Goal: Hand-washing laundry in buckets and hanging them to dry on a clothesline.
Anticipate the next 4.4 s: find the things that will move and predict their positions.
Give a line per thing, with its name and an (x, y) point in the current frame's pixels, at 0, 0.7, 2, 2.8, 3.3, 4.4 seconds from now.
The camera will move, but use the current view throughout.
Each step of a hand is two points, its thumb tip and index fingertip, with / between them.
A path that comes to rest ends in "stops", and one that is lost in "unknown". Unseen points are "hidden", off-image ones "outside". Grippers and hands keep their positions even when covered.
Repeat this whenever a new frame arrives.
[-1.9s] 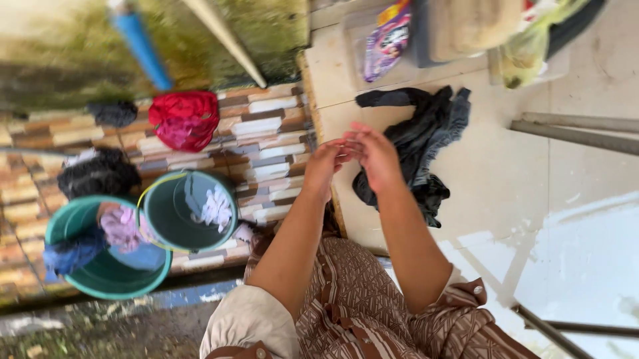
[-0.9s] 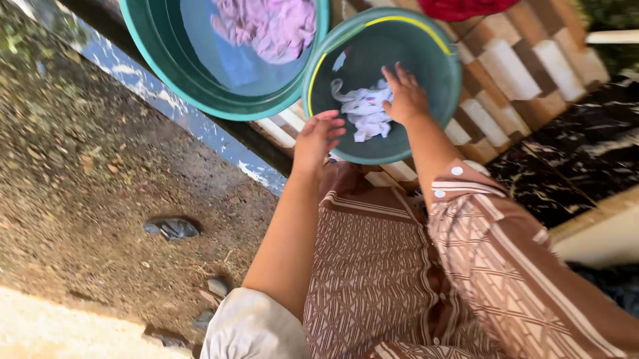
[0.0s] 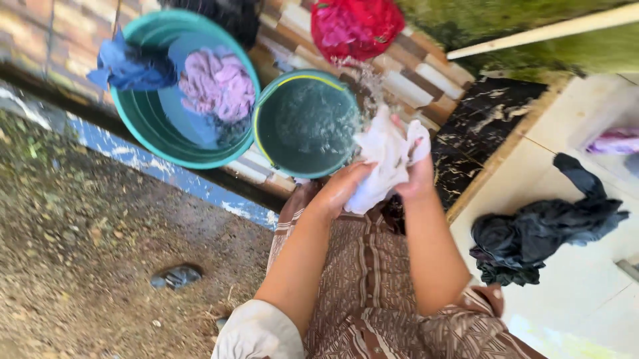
small white garment: (384, 160) (527, 169) (526, 155) (403, 182) (438, 184) (375, 225)
purple detergent pouch: (615, 142) (615, 142) (511, 146) outside outside hidden
left hand: (370, 165)/(380, 166) (553, 155)/(550, 157) (633, 208)/(616, 197) (328, 310)/(371, 224) (427, 256)/(459, 188) outside/(363, 313)
right hand: (415, 127)/(385, 122) (626, 160)/(601, 146) (637, 272)/outside unknown

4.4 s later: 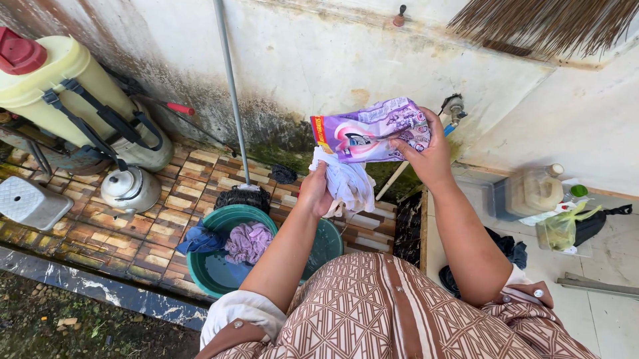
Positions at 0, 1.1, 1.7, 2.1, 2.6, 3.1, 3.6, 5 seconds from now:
small white garment: (344, 184) (428, 165) (460, 148) (430, 166) (395, 175) (400, 168) (400, 155) (395, 177)
purple detergent pouch: (371, 133) (433, 178) (492, 182) (479, 188) stops
left hand: (322, 162)/(337, 160) (430, 151)/(425, 150) (459, 141)/(452, 139) (429, 160)/(417, 159) (395, 171)/(381, 171) (399, 164)/(393, 166) (378, 162)/(394, 162) (373, 171)/(383, 170)
right hand: (392, 141)/(416, 110) (452, 178)/(433, 175) (505, 185)/(496, 189) (466, 127)/(470, 124) (444, 117)/(440, 124) (408, 158)/(403, 159) (395, 153)/(394, 155) (394, 162)/(407, 166)

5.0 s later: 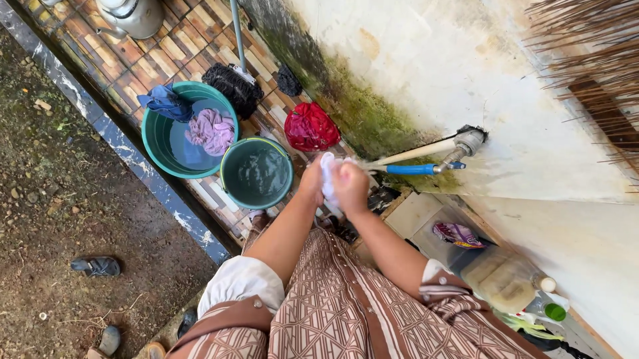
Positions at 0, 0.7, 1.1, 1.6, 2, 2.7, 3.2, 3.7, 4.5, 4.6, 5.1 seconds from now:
small white garment: (330, 179) (334, 168) (334, 153) (311, 144) (337, 162) (355, 164) (344, 167) (352, 160) (343, 159) (348, 161) (358, 170)
left hand: (321, 155)/(334, 159) (325, 146)/(317, 153) (334, 149)/(344, 154) (314, 134)/(329, 141) (326, 139)/(335, 147) (358, 145)/(342, 158) (342, 153)/(343, 167) (342, 148)/(349, 157) (345, 153)/(348, 160) (355, 158)/(356, 168) (362, 192)/(360, 174)
right hand: (332, 165)/(343, 180) (349, 152)/(347, 159) (314, 157)/(318, 169) (305, 148)/(314, 138) (359, 157)/(359, 155) (354, 161)/(359, 156) (362, 158)/(359, 155) (330, 164)/(334, 161) (364, 165)/(358, 166) (371, 161)/(367, 160) (358, 149)/(364, 151)

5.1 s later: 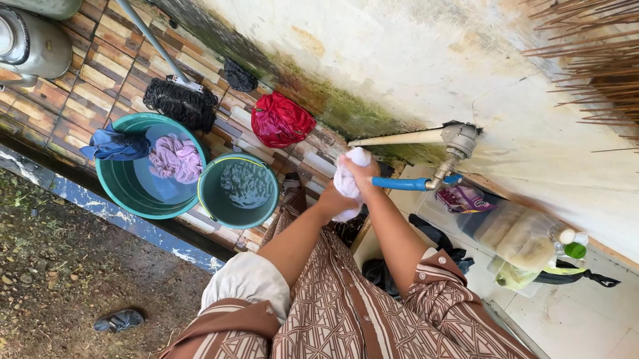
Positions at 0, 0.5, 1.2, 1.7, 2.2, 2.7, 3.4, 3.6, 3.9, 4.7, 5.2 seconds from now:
small white garment: (348, 181) (356, 161) (346, 164) (337, 174) (330, 163) (336, 173) (333, 152) (340, 145) (336, 197) (330, 182) (336, 209)
left hand: (359, 205)/(351, 182) (356, 179)/(337, 163) (337, 174)/(330, 163) (350, 161)/(349, 163) (341, 160)/(344, 149) (335, 163)/(339, 164) (335, 157)/(338, 154) (349, 156)/(336, 158) (323, 168)/(325, 174) (331, 159)/(341, 165) (350, 210)/(354, 215)
right hand: (343, 159)/(349, 157) (356, 166)/(366, 160) (358, 181)/(359, 176) (345, 189)/(343, 167) (345, 158)/(343, 157) (352, 165)/(357, 161) (355, 181)/(373, 156) (356, 168)/(355, 159) (352, 201)/(340, 197) (331, 215)/(340, 192) (343, 179)/(338, 175)

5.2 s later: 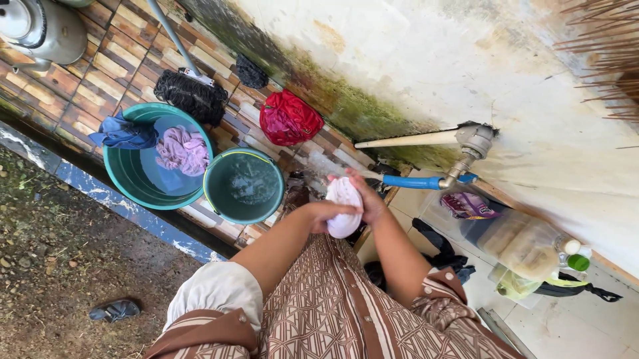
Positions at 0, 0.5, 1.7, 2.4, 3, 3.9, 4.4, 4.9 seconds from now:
small white garment: (343, 205) (351, 170) (336, 166) (350, 167) (373, 154) (365, 209) (291, 268) outside
left hand: (358, 207)/(361, 212) (365, 178)/(354, 178) (345, 175)/(337, 167) (360, 177)/(360, 179) (378, 144)/(386, 153) (358, 208)/(373, 211) (313, 303)/(315, 286) outside
right hand: (353, 176)/(347, 172) (360, 167)/(365, 157) (366, 168)/(367, 168) (372, 141)/(359, 148) (426, 184)/(442, 175) (465, 188)/(475, 163) (275, 241)/(275, 214) outside

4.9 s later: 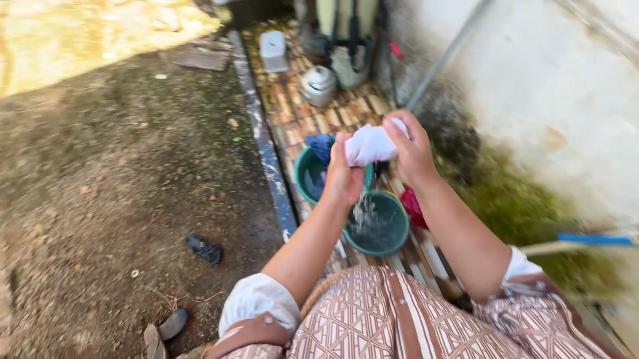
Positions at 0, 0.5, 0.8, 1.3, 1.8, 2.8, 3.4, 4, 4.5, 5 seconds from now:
small white garment: (372, 144) (324, 169) (345, 197) (313, 148) (325, 145) (85, 123) (21, 103) (22, 52) outside outside
left hand: (339, 137)/(359, 130) (366, 199)/(363, 196) (372, 230)/(372, 223) (294, 150)/(267, 150) (338, 170)/(291, 156) (52, 126)/(63, 126) outside outside outside outside
right hand: (393, 125)/(389, 120) (303, 174)/(287, 173) (305, 208)/(306, 215) (322, 123)/(296, 123) (315, 100)/(308, 96) (94, 90)/(86, 78) outside (23, 30)/(37, 39) (83, 44)/(98, 50) (78, 43)/(56, 31)

